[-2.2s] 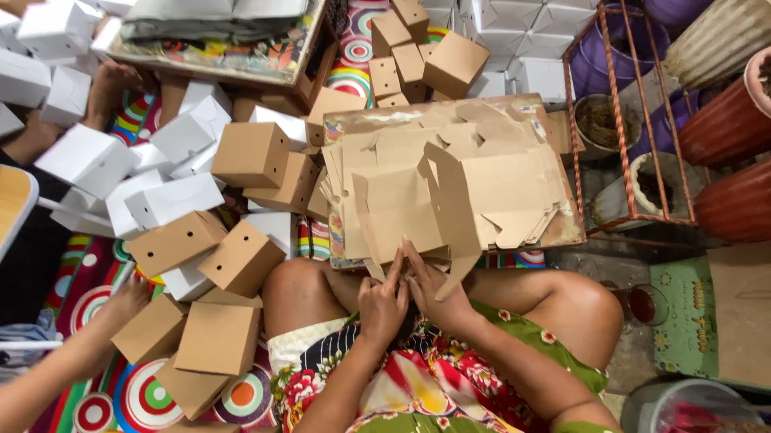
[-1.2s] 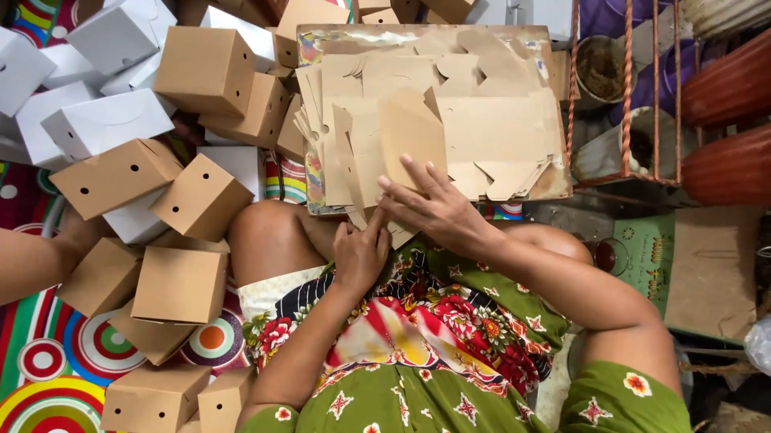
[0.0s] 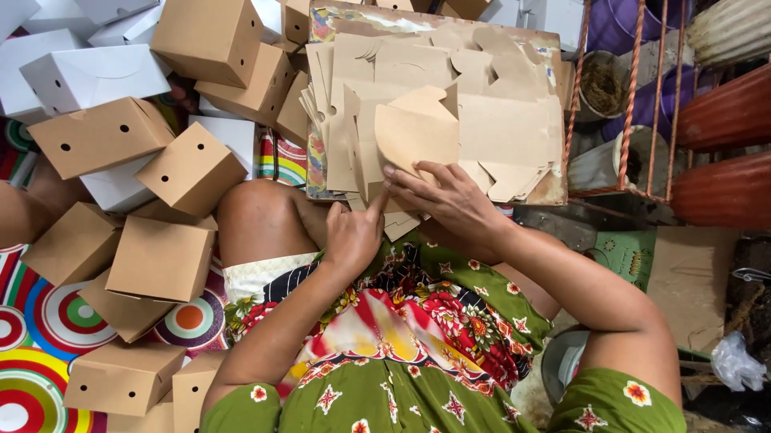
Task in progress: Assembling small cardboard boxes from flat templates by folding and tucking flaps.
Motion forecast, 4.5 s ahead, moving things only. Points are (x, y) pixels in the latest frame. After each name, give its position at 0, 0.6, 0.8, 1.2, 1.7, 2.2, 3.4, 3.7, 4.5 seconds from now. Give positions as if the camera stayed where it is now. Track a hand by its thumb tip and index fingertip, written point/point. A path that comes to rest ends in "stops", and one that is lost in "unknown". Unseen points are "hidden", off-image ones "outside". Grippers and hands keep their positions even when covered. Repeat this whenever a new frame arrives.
brown cardboard box template: (404, 144) (391, 142) (396, 142) (402, 152) (374, 234) (328, 284) (315, 291) (317, 308) (313, 302)
left hand: (377, 215)/(383, 187) (376, 218)/(377, 203) (377, 218)/(375, 199) (382, 220)/(380, 207) (339, 294)/(357, 259) (267, 297)/(244, 269) (272, 285)/(242, 245) (264, 286)/(235, 253) (275, 285)/(268, 260)
right hand: (425, 215)/(393, 185) (415, 204)/(397, 172) (447, 135)/(438, 104) (422, 153)/(419, 117) (430, 246)/(420, 230) (346, 238)/(341, 244) (300, 230)/(287, 212) (305, 270)/(307, 267) (339, 305)/(332, 312)

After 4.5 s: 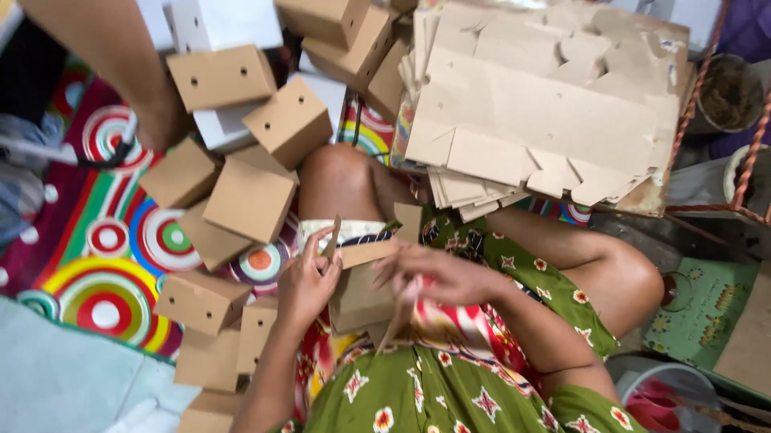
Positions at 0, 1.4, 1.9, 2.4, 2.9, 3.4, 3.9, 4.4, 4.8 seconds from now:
brown cardboard box template: (371, 279) (407, 277) (410, 286) (413, 294) (407, 295) (412, 292) (412, 293) stops
left hand: (334, 253)/(332, 228) (335, 264)/(338, 237) (336, 266)/(339, 238) (342, 264)/(345, 240) (348, 261)/(352, 239) (348, 260)/(349, 236) (343, 270)/(344, 230) (351, 281)/(357, 235) (352, 276)/(356, 229)
right hand: (405, 290)/(391, 294) (408, 203)/(402, 168) (406, 227)/(394, 181) (390, 260)/(382, 254) (384, 260)/(375, 256) (390, 274)/(379, 241) (377, 252)/(371, 247) (388, 252)/(384, 246) (390, 256)/(384, 246)

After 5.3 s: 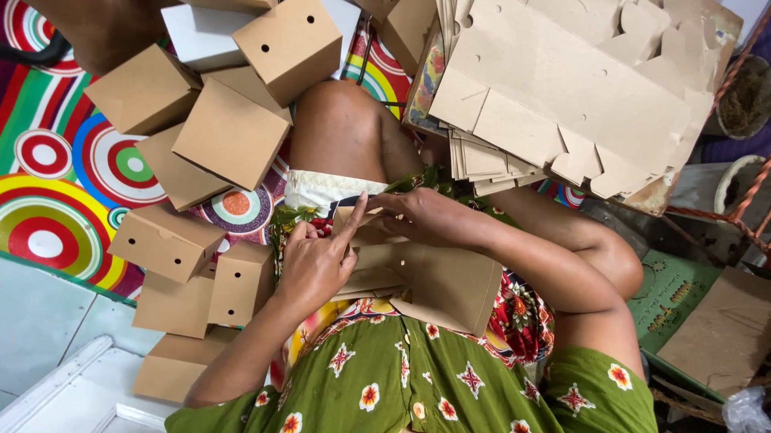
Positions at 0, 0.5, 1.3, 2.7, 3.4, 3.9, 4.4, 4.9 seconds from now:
brown cardboard box template: (412, 272) (414, 272) (420, 274) (410, 253) (413, 249) (387, 244) (385, 248) (400, 213)
left hand: (347, 247)/(359, 194) (353, 244)/(363, 190) (355, 244)/(368, 191) (352, 236)/(355, 187) (337, 236)/(350, 195) (315, 233)/(323, 185) (324, 260)/(327, 203) (354, 275)/(360, 229)
right hand: (389, 223)/(372, 213) (390, 227)/(373, 210) (394, 223)/(386, 204) (386, 208)/(385, 194) (484, 195)/(467, 185) (439, 291)/(434, 220) (449, 268)/(444, 231) (446, 202)/(496, 147)

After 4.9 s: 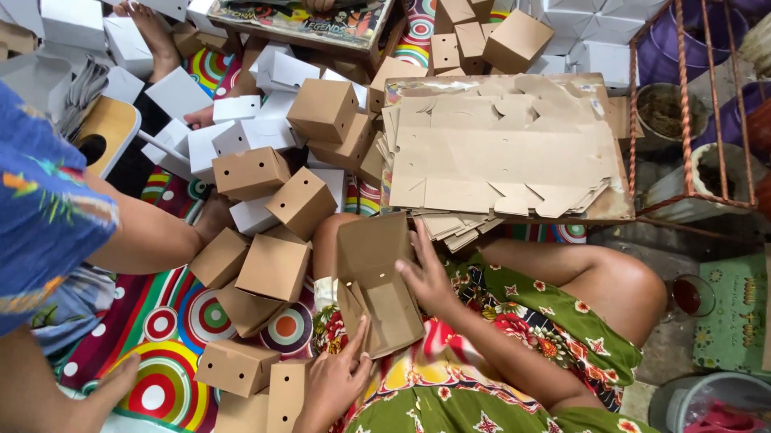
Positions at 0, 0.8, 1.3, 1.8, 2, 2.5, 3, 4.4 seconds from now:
brown cardboard box template: (378, 289) (379, 293) (377, 301) (376, 329) (375, 326) (377, 324) (372, 323) (388, 311)
left hand: (365, 353)/(361, 316) (357, 349)/(358, 329) (364, 357)/(375, 322) (349, 353)/(357, 324) (344, 347)/(356, 325) (350, 348)/(366, 326) (350, 351)/(366, 331) (363, 322)/(351, 288)
right hand: (400, 266)/(419, 220) (368, 364)/(354, 309) (403, 338)/(388, 315) (408, 339)/(389, 331) (408, 340)/(395, 323) (414, 328)/(414, 324) (397, 340)/(389, 315) (403, 330)/(394, 312)

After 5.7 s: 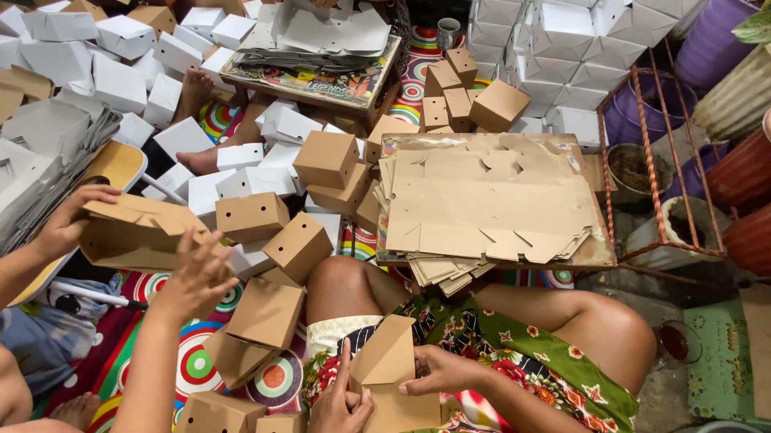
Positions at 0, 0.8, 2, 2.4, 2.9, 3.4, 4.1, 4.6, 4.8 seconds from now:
brown cardboard box template: (393, 379) (400, 373) (399, 379) (395, 381) (397, 369) (393, 361) (375, 381) (367, 384) (366, 377)
left hand: (365, 396)/(337, 341) (375, 394)/(345, 339) (371, 400)/(346, 345) (369, 409)/(345, 352) (368, 405)/(359, 356) (365, 405)/(337, 352) (333, 413)/(323, 355) (323, 419)/(316, 359) (325, 414)/(324, 360)
right hand: (406, 392)/(397, 379) (415, 393)/(404, 383) (408, 379)/(399, 367) (403, 391)/(393, 374) (403, 383)/(398, 366) (359, 392)/(370, 382) (424, 370)/(397, 345) (407, 364)/(382, 350) (400, 358)/(381, 337)

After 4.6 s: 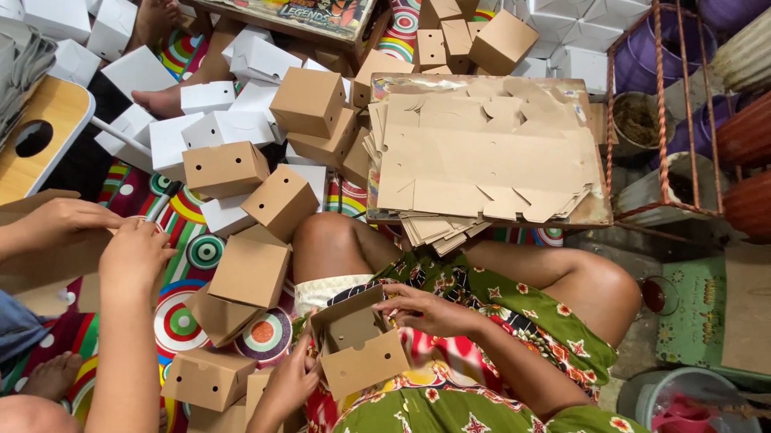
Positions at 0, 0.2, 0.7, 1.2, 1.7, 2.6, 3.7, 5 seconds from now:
brown cardboard box template: (359, 340) (359, 334) (355, 324) (378, 288) (403, 343) (402, 330) (406, 341) (395, 349)
left hand: (315, 372)/(306, 315) (317, 368)/(314, 315) (313, 328)/(322, 298) (346, 284)/(355, 264) (370, 349)/(378, 335) (373, 327)/(378, 307) (371, 333)/(377, 311) (358, 349)/(360, 302)
right hand: (401, 322)/(375, 309) (394, 317)/(375, 296) (395, 299)/(392, 295) (425, 291)/(416, 279) (454, 338)/(454, 336) (450, 325)/(453, 315) (459, 358)/(449, 345) (408, 320)/(393, 301)

